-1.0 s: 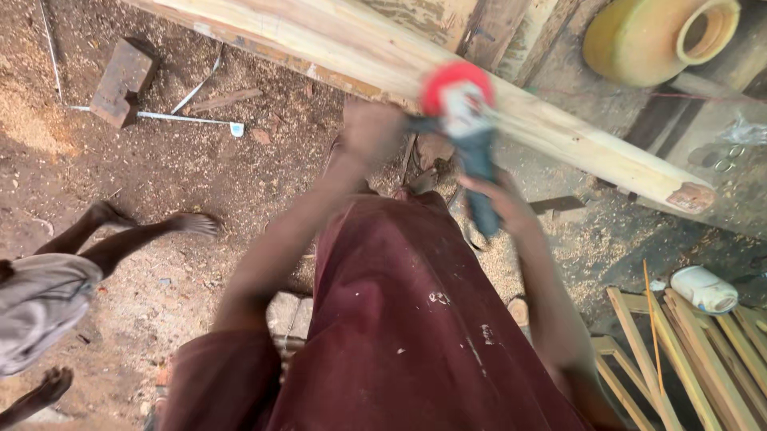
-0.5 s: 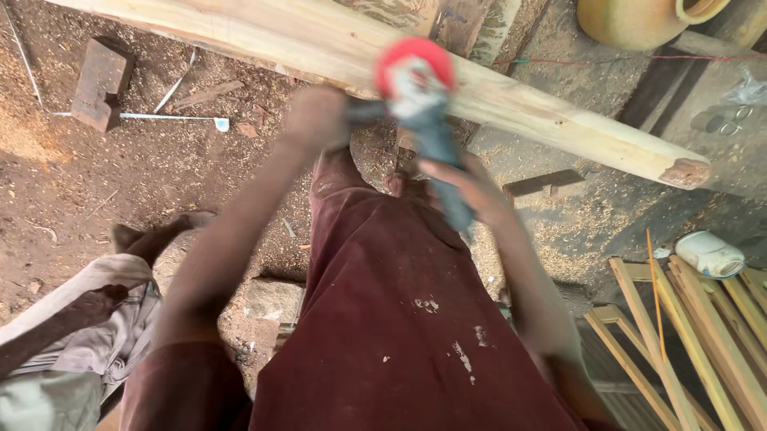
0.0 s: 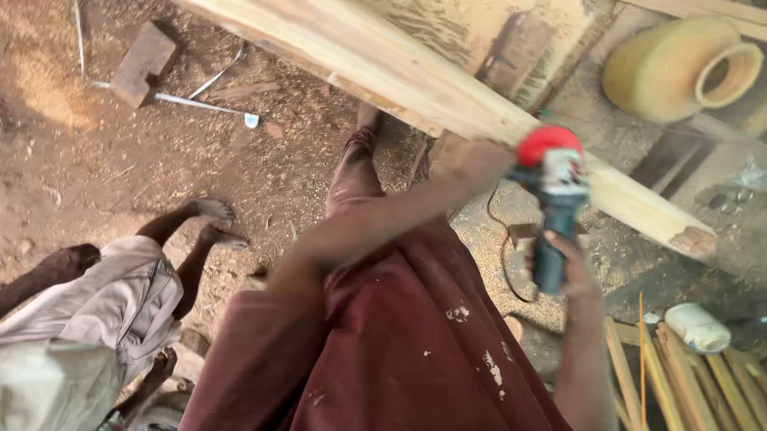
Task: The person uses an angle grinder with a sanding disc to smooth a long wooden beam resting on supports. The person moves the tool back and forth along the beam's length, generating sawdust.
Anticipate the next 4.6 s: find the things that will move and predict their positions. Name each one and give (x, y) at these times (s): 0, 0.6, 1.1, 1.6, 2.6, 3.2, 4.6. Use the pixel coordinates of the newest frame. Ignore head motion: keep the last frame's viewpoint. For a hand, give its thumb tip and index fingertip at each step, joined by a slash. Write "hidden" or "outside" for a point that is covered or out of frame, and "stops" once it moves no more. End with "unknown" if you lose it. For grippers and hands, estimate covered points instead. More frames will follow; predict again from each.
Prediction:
angle grinder with red sanding disc: (560, 198) (332, 55) (488, 151) (319, 46) (342, 118) (564, 217) (584, 220)
left hand: (490, 168)/(493, 169) (252, 64)/(248, 61) (420, 133)/(422, 131) (224, 39)/(223, 26) (273, 129)/(272, 123) (500, 188)/(503, 186) (524, 183)/(524, 177)
right hand: (541, 233)/(533, 228) (335, 102)/(346, 111) (483, 184)/(478, 184) (322, 76)/(327, 88) (341, 165)/(350, 150) (544, 247)/(543, 238) (572, 247)/(562, 242)

